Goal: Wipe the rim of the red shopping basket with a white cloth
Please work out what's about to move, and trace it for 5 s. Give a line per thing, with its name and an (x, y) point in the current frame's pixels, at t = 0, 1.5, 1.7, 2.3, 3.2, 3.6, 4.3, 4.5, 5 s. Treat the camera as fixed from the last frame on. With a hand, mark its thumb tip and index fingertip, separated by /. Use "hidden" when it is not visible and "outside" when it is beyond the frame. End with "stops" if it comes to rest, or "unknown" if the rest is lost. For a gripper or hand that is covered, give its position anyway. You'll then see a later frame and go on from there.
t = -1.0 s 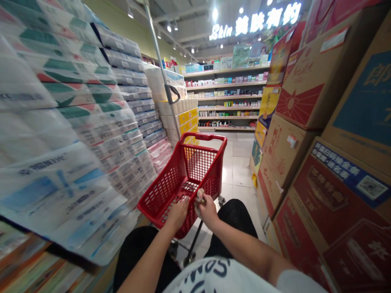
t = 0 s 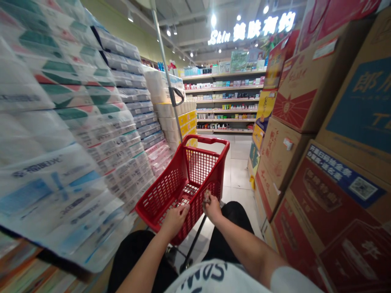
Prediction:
white cloth: (207, 198) (207, 201) (204, 207) (198, 212) (190, 220) (187, 221) (186, 226) (181, 228) (184, 226)
right hand: (206, 203)/(204, 196) (205, 205)/(204, 199) (202, 209)/(201, 203) (195, 215)/(195, 209) (190, 224)/(187, 221) (189, 227)/(185, 224) (187, 234)/(183, 232) stops

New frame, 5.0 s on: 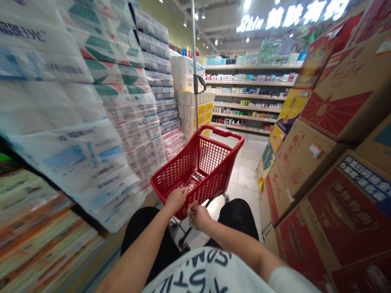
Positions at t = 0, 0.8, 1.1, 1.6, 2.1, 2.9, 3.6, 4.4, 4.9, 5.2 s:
white cloth: (192, 210) (197, 202) (202, 201) (206, 196) (209, 194) (215, 192) (220, 188) (224, 178) (224, 176) (218, 179)
left hand: (188, 188)/(187, 195) (190, 187)/(189, 195) (191, 188)/(190, 195) (191, 189)/(189, 196) (193, 187)/(193, 190) (197, 192)/(196, 192) stops
right hand: (192, 217)/(188, 215) (199, 206)/(196, 203) (202, 203)/(200, 201) (206, 199)/(204, 196) (209, 198)/(206, 195) (215, 192)/(215, 187) (220, 185)/(220, 182) (226, 177)/(226, 174) (225, 175)/(225, 172) (220, 177)/(220, 175)

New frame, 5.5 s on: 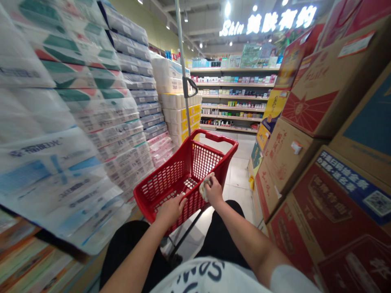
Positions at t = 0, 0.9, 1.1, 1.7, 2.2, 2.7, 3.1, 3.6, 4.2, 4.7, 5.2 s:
white cloth: (206, 185) (213, 172) (212, 174) (224, 167) (219, 175) (217, 180) (216, 184) (211, 188) (208, 188) (203, 189) (208, 184)
right hand: (207, 183)/(207, 181) (213, 171)/(211, 168) (214, 172)/(212, 168) (225, 165)/(224, 163) (221, 175)/(220, 170) unknown

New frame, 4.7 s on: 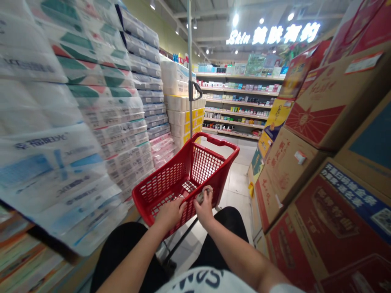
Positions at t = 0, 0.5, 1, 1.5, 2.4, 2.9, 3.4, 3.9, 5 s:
white cloth: (204, 194) (209, 189) (213, 184) (216, 181) (207, 191) (199, 197) (193, 201) (188, 208) (179, 217)
left hand: (185, 203)/(184, 201) (184, 204)/(183, 202) (184, 203)/(183, 201) (185, 203)/(184, 201) (184, 203)/(184, 201) (182, 199)/(183, 203) (179, 198)/(179, 205) (177, 197)/(178, 206) (178, 203)/(178, 210)

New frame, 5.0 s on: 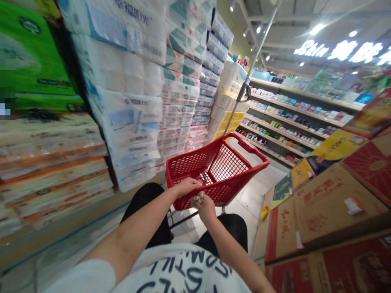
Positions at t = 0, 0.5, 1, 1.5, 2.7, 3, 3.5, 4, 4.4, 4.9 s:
white cloth: (198, 199) (193, 201) (190, 205) (190, 202) (191, 201) (191, 204) (194, 199) (197, 199) (201, 197) (204, 199)
left hand: (203, 186)/(200, 192) (202, 186)/(198, 192) (201, 187)/(198, 192) (201, 187)/(198, 192) (200, 177)/(202, 190) stops
right hand: (198, 204)/(197, 198) (193, 204)/(193, 200) (191, 206)/(192, 205) (191, 203)/(192, 202) (192, 204)/(193, 201) (192, 206)/(193, 203) (197, 200)/(197, 197) (199, 199)/(199, 196) (204, 199)/(204, 195) (207, 199)/(207, 194)

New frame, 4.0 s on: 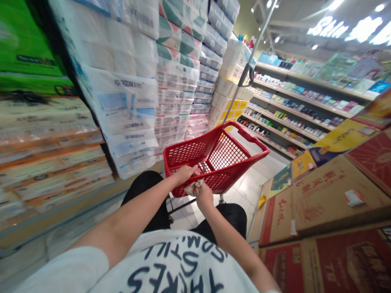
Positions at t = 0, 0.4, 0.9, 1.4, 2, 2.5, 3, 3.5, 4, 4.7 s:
white cloth: (194, 187) (198, 185) (202, 187) (205, 183) (206, 181) (211, 181) (212, 183) (219, 178) (219, 178) (223, 181)
left hand: (199, 166)/(200, 178) (199, 166)/(200, 178) (199, 166)/(200, 178) (199, 165)/(200, 178) (199, 166)/(199, 177) (198, 166)/(199, 177) (199, 172)/(196, 176) (208, 173)/(201, 172) (206, 176)/(203, 172) (205, 177)/(203, 174)
right hand: (197, 187)/(197, 184) (201, 187)/(202, 183) (205, 187)/(205, 183) (208, 184)/(208, 181) (211, 182)/(210, 178) (214, 182)/(213, 177) (215, 182)/(214, 178) (220, 182)/(223, 178) (216, 179)/(222, 174) (224, 181)/(226, 177)

